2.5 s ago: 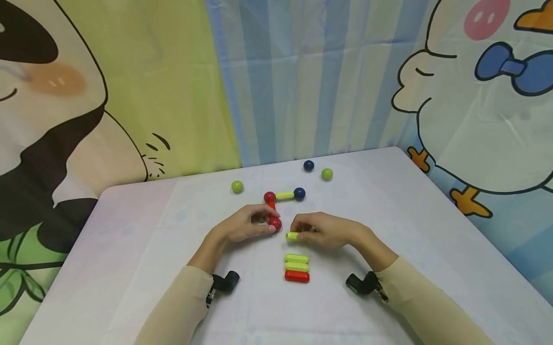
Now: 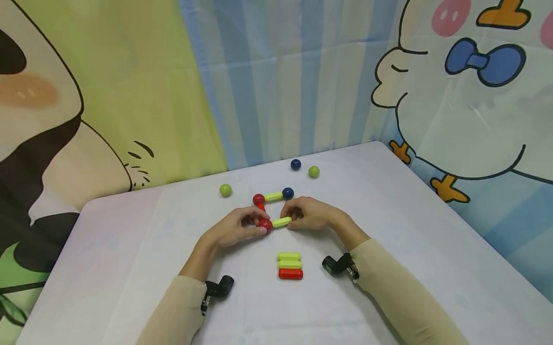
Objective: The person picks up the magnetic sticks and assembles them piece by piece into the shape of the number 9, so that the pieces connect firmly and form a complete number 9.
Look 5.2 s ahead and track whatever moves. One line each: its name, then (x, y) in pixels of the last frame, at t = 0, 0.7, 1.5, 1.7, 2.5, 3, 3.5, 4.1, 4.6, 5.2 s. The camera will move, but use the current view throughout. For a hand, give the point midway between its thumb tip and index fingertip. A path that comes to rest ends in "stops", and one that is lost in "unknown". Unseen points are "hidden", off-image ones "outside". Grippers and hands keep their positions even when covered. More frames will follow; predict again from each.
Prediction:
yellow-green magnetic stick: (289, 256) (289, 256) (289, 256) (289, 256) (289, 256) (289, 257) (298, 254) (300, 243) (300, 225) (299, 211)
left hand: (265, 226) (266, 226) (276, 226) (276, 225) (275, 223) (275, 222) (274, 223) (273, 210) (272, 194) (276, 196)
right hand: (283, 224) (283, 224) (285, 223) (287, 222) (283, 241) (285, 257) (294, 257) (295, 247) (295, 228) (294, 211)

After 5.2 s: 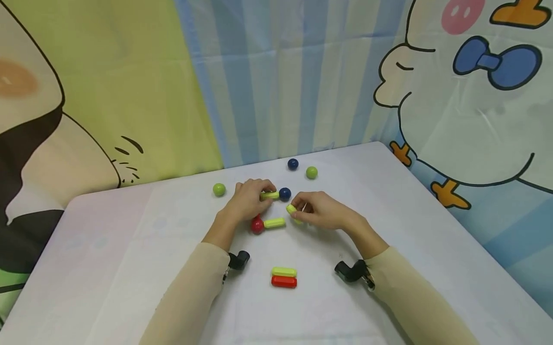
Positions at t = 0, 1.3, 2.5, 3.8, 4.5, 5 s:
yellow-green magnetic stick: (295, 214) (292, 213) (286, 207) stops
right hand: (289, 214) (288, 211) (283, 207) stops

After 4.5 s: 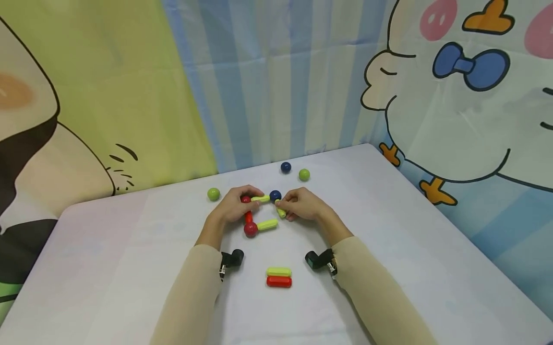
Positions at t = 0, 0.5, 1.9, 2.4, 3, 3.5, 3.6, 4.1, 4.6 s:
dark blue magnetic ball: (286, 168) (286, 168) (286, 168) (286, 168) (284, 170) (285, 174) (285, 175) (290, 183) (290, 204)
left hand: (259, 199) (259, 200) (266, 221) (267, 229) (266, 233) (266, 232) (267, 231) (267, 231) (268, 225)
right hand: (277, 207) (278, 207) (282, 178) (280, 167) (279, 174) (279, 175) (281, 177) (285, 185) (287, 205)

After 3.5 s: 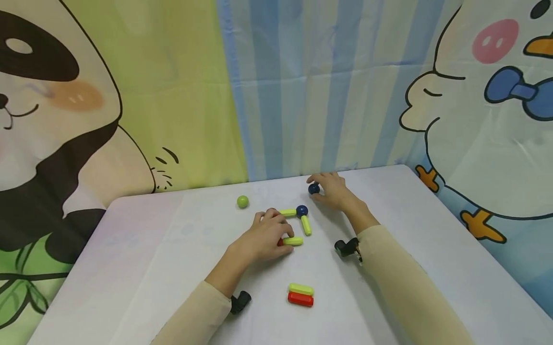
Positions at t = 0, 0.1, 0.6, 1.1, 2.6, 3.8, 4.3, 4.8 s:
dark blue magnetic ball: (314, 189) (314, 190) (318, 199) (317, 221) (308, 240) stops
right hand: (308, 190) (309, 191) (314, 200) (314, 221) (305, 241) (302, 223) stops

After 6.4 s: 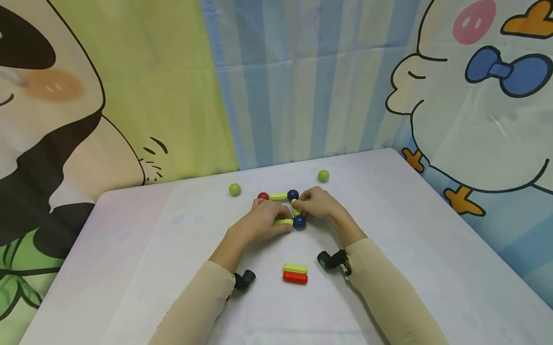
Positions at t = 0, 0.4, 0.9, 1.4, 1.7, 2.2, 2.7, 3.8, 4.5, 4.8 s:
yellow-green magnetic stick: (296, 268) (296, 268) (296, 268) (296, 268) (296, 268) (296, 268) (296, 268) (303, 267) (314, 259) (312, 249)
left hand: (290, 227) (285, 223) (264, 212) (261, 212) (264, 211) stops
right hand: (295, 207) (295, 208) (295, 206) (295, 204) (301, 205) (297, 217) (289, 246) (301, 270) (312, 264) (311, 253)

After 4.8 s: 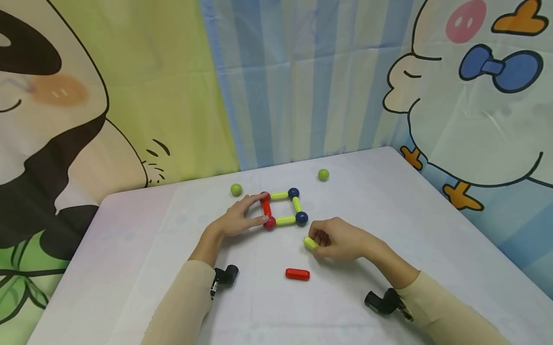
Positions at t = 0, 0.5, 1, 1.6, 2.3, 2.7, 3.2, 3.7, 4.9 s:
yellow-green magnetic stick: (313, 246) (308, 237) (307, 235) stops
green magnetic ball: (323, 174) (323, 174) (323, 174) (323, 174) (323, 174) (323, 174) (325, 181) (331, 192) (333, 216)
right hand: (312, 249) (307, 240) (306, 239) (306, 233) (317, 184) (318, 175) (320, 183) (325, 192) (330, 219)

